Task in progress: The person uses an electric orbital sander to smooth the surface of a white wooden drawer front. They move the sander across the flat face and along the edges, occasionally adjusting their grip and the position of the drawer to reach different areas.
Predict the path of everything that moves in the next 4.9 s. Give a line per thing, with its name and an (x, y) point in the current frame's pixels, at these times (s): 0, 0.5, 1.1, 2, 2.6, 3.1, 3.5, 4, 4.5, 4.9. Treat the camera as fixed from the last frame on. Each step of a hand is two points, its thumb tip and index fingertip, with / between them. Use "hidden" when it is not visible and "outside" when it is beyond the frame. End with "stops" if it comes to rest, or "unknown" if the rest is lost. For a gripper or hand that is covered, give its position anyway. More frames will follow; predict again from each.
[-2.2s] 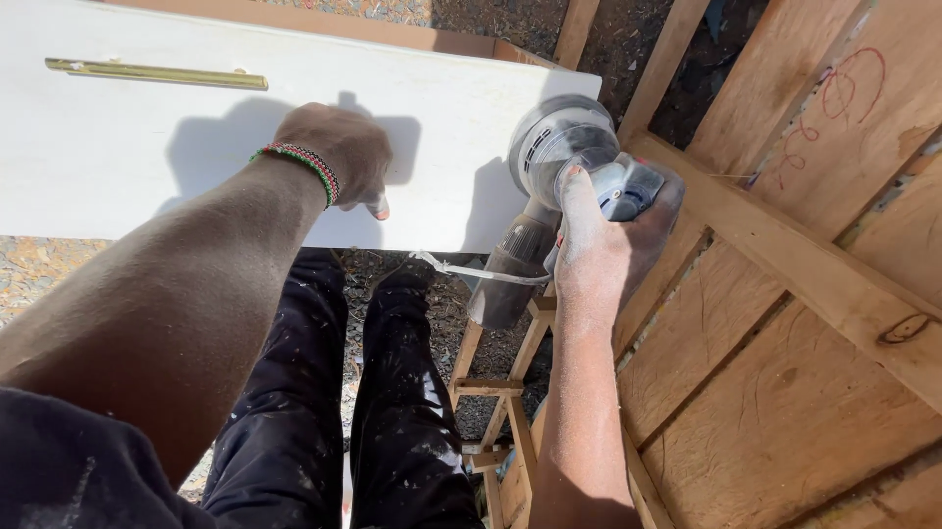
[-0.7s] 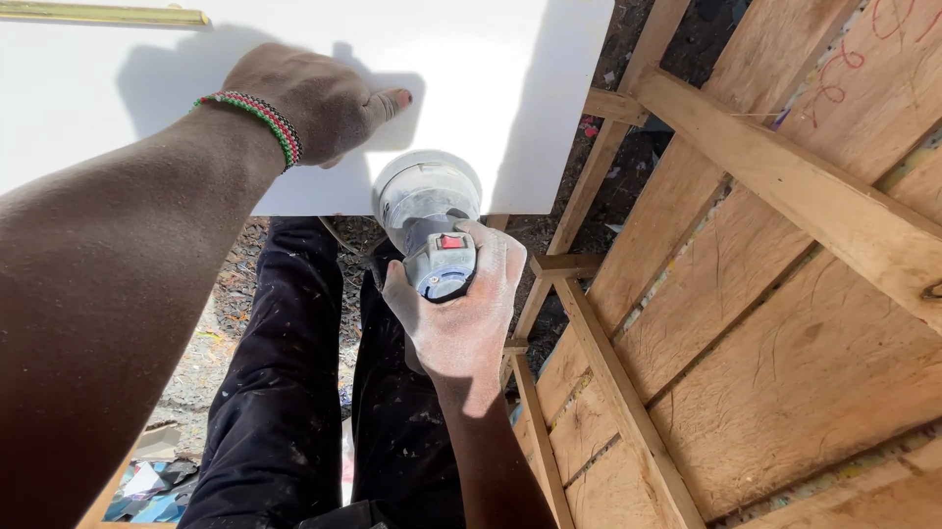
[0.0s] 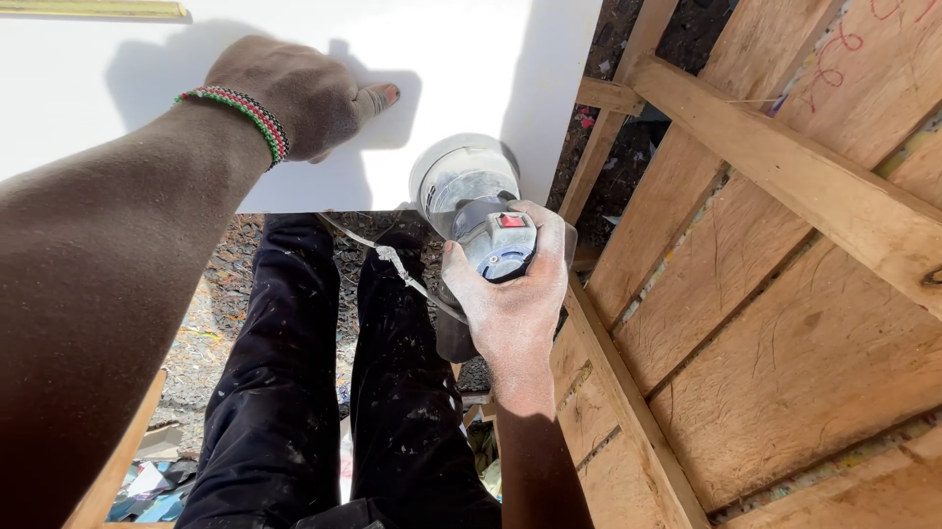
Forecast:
grey and blue orbital sander: (478, 216) (532, 204) (529, 201) (501, 196) (456, 223) (522, 181) (509, 187) (416, 194) (488, 205) (377, 203)
white-fronted drawer with gold handle: (184, 85) (180, 83) (182, 83) (176, 81) (160, 84) (132, 78) (118, 75) (127, 81) (143, 78) (146, 64)
left hand: (393, 89)/(318, 107) (391, 90)/(321, 118) (387, 92)/(335, 105) (399, 96)/(321, 108) (368, 110)/(405, 99) (403, 61)/(321, 119) (400, 65)/(322, 128) (396, 88)/(312, 123) (395, 98)/(351, 124) (338, 69)/(309, 108)
right hand: (452, 248)/(505, 214) (507, 230)/(564, 205) (504, 231)/(560, 207) (478, 224)/(536, 199) (425, 261)/(489, 223) (486, 188)/(534, 183) (484, 195)/(544, 184) (368, 243)/(431, 199) (464, 228)/(522, 213) (325, 234)/(409, 219)

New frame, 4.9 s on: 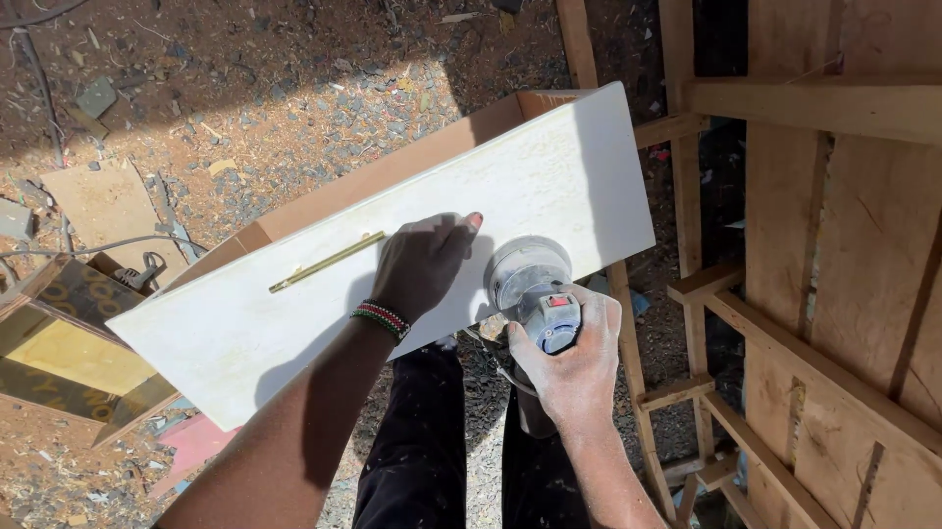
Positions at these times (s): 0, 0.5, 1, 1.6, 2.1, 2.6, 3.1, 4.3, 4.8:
grey and blue orbital sander: (536, 297) (542, 281) (670, 239) (481, 296) (642, 176) (496, 209) (643, 135) (572, 179) (491, 227)
white-fronted drawer with gold handle: (375, 272) (369, 277) (362, 274) (357, 276) (349, 288) (345, 292) (343, 294) (346, 287) (350, 284)
left hand: (475, 222)/(463, 254) (480, 176)/(448, 153) (480, 164)/(458, 164) (462, 144)/(460, 166) (457, 109)/(459, 136) (461, 111)/(448, 130) (442, 94)/(458, 142) (446, 103)/(466, 142) (465, 115)/(465, 151)
right hand: (510, 332)/(562, 299) (517, 304)/(569, 278) (679, 234)/(719, 231) (453, 344)/(486, 290) (637, 178)/(678, 176) (482, 232)/(525, 189) (657, 122)/(701, 114) (569, 198)/(625, 158) (466, 259)/(513, 216)

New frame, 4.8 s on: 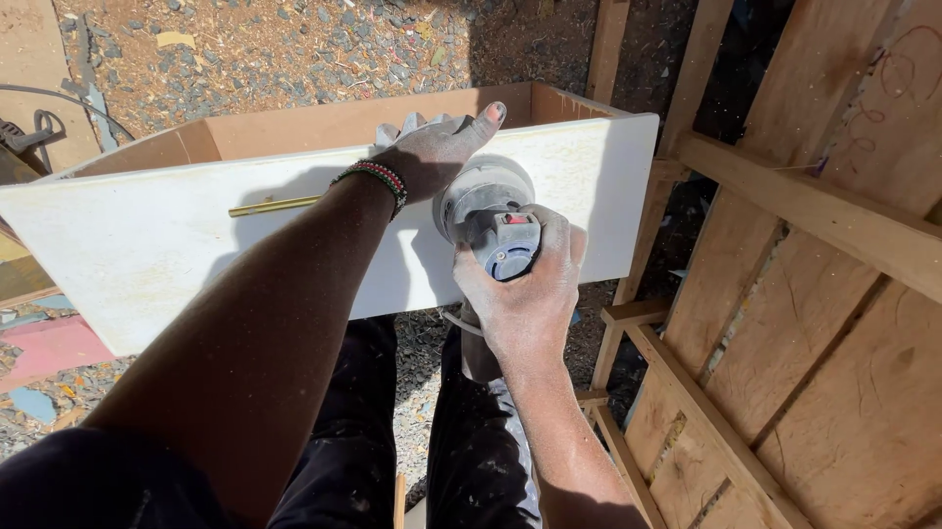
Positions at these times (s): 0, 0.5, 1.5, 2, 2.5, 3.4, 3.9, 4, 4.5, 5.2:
grey and blue orbital sander: (493, 223) (592, 195) (618, 195) (617, 189) (623, 186) (620, 196) (603, 214) (603, 212) (569, 199) (574, 198)
white-fronted drawer with gold handle: (316, 235) (320, 237) (321, 235) (320, 230) (327, 227) (305, 202) (310, 198) (309, 197) (304, 218) (306, 225)
left hand: (505, 100)/(476, 130) (515, 99)/(478, 124) (481, 190)/(481, 120) (467, 227)/(469, 121) (470, 225)/(472, 113) (469, 214)/(455, 97) (483, 108)/(454, 139) (504, 120)/(467, 140) (507, 113)/(464, 143) (500, 104)/(519, 136)
right hand: (459, 249)/(517, 219) (585, 206)/(640, 193) (617, 197)/(672, 186) (620, 198)/(670, 187) (632, 186)/(676, 181) (609, 190)/(673, 140) (589, 209)/(686, 138) (593, 215)/(654, 171) (570, 202)/(624, 188) (572, 212)/(636, 181)

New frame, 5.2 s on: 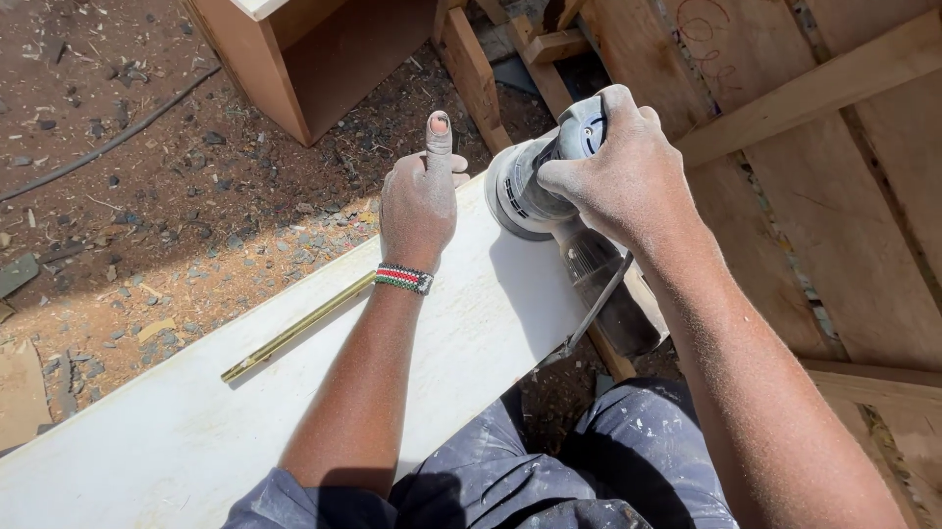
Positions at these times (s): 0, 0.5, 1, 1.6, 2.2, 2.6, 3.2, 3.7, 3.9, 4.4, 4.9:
grey and blue orbital sander: (548, 173) (529, 181) (544, 162) (492, 187) (496, 180) (497, 179) (543, 185) (606, 168) (569, 193) (623, 189) (613, 230)
left hand: (436, 118)/(473, 177) (429, 112)/(470, 137) (525, 211)/(531, 113) (529, 207)/(495, 136) (528, 205)/(488, 138) (528, 203)/(497, 127) (555, 219)/(545, 143) (463, 142)/(459, 177) (467, 124)/(468, 172) (480, 174)/(480, 170) (476, 161)/(463, 189)
right hand: (553, 175)/(585, 129) (534, 181)/(562, 131) (537, 127)/(572, 104) (549, 252)/(553, 207) (552, 230)/(554, 174) (543, 225)/(537, 180) (535, 210)/(565, 97) (606, 155)/(655, 117) (581, 186)/(609, 136) (633, 180)/(660, 143) (612, 235)/(640, 177)

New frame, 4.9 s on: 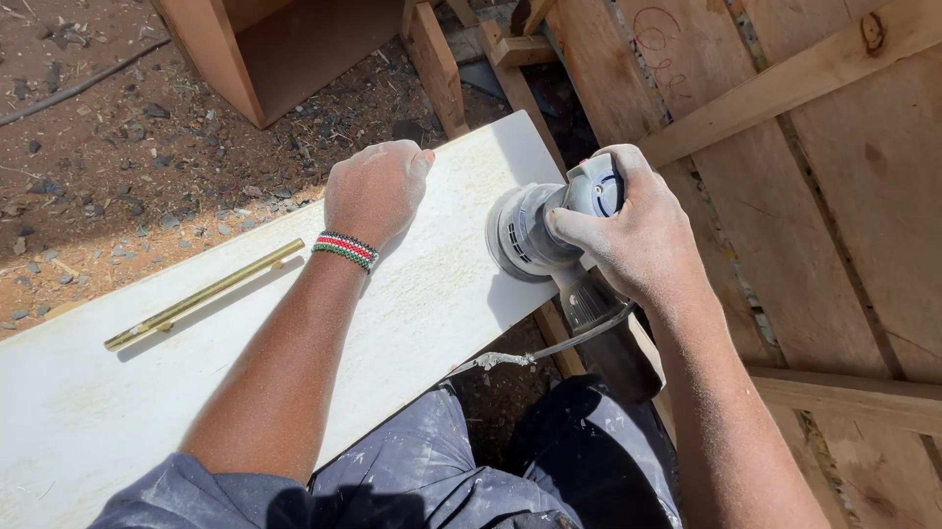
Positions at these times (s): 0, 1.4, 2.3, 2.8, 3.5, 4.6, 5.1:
grey and blue orbital sander: (556, 217) (544, 230) (474, 271) (518, 233) (506, 254) (450, 312) (436, 322)
white-fronted drawer with gold handle: (250, 353) (244, 351) (255, 350) (271, 350) (283, 335) (291, 341) (290, 344)
left hand: (429, 147)/(417, 176) (436, 113)/(429, 170) (414, 109)/(445, 158) (372, 370)/(333, 320) (346, 316)/(329, 281) (293, 334)/(331, 306) (291, 336)/(329, 306)
right hand: (554, 220)/(586, 166) (549, 243)/(571, 183) (470, 292)/(478, 207) (523, 244)/(530, 171) (511, 267)/(500, 176) (434, 330)/(451, 251) (406, 340)/(434, 257)

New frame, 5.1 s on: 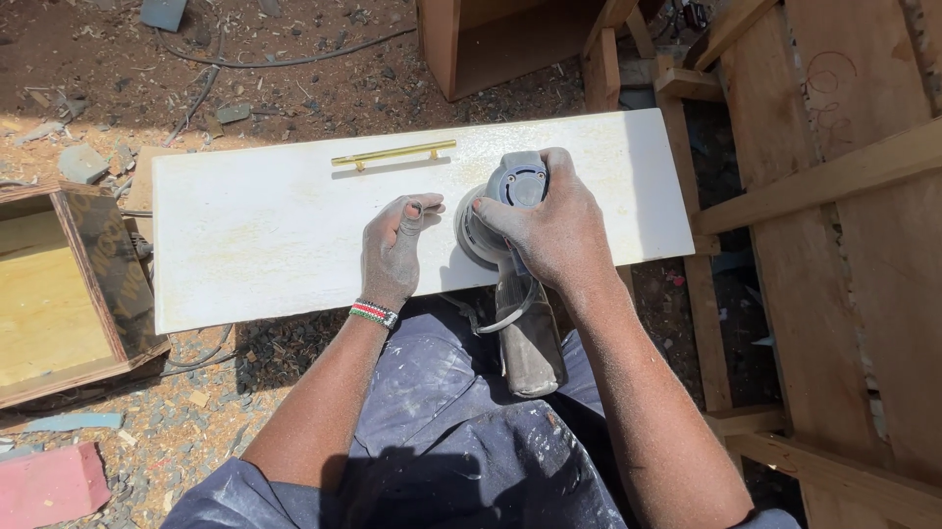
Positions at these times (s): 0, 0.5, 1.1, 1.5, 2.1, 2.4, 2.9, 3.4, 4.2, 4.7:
grey and blue orbital sander: (508, 213) (506, 220) (564, 209) (484, 223) (622, 224) (681, 230) (547, 275) (693, 273) (637, 233) (703, 223)
white-fronted drawer with gold handle: (408, 217) (412, 215) (409, 216) (406, 219) (395, 215) (398, 218) (394, 218) (396, 211) (390, 216) (388, 215)
left hand: (412, 197)/(442, 200) (424, 198)/(438, 197) (422, 198)/(445, 196) (394, 197)/(427, 188) (467, 237)/(461, 203) (475, 242)/(467, 200) (474, 156)/(506, 174) (499, 183)/(515, 195) (496, 179)/(509, 193) (503, 187)/(513, 199)
right hand: (482, 208)/(525, 171) (477, 218)/(523, 183) (549, 196)/(597, 170) (455, 220)/(501, 185) (601, 211)/(655, 190) (665, 214)/(709, 202) (519, 301)/(574, 255) (718, 280)/(749, 292) (615, 211)/(679, 196) (710, 164)/(740, 166)

